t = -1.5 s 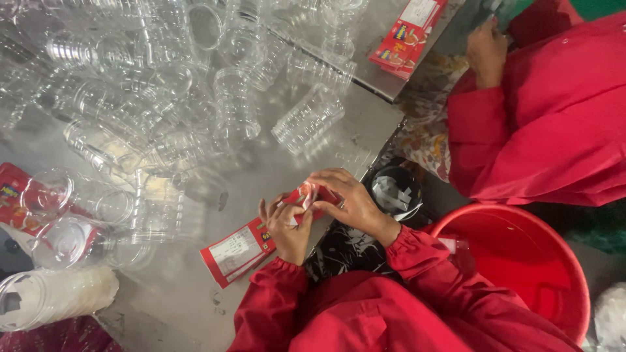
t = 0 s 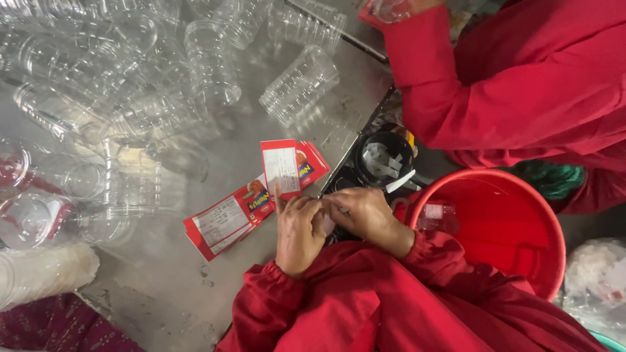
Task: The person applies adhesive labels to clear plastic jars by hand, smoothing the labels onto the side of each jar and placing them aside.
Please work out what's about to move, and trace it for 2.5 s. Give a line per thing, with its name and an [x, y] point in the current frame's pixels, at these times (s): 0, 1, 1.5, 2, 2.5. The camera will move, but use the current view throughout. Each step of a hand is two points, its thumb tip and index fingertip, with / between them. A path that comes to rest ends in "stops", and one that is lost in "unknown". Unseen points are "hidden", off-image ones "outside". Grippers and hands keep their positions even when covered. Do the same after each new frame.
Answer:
red printed label with white backing: [287, 178] [300, 189] [349, 236] [328, 221] [321, 210]
left hand: [322, 214]/[325, 205] [303, 204]/[301, 208] [336, 223]/[334, 197] [322, 212]/[322, 206] [310, 206]/[310, 202]
right hand: [332, 211]/[329, 200] [357, 183]/[341, 172] [346, 233]/[341, 224] [330, 209]/[330, 209] [359, 166]/[356, 177]

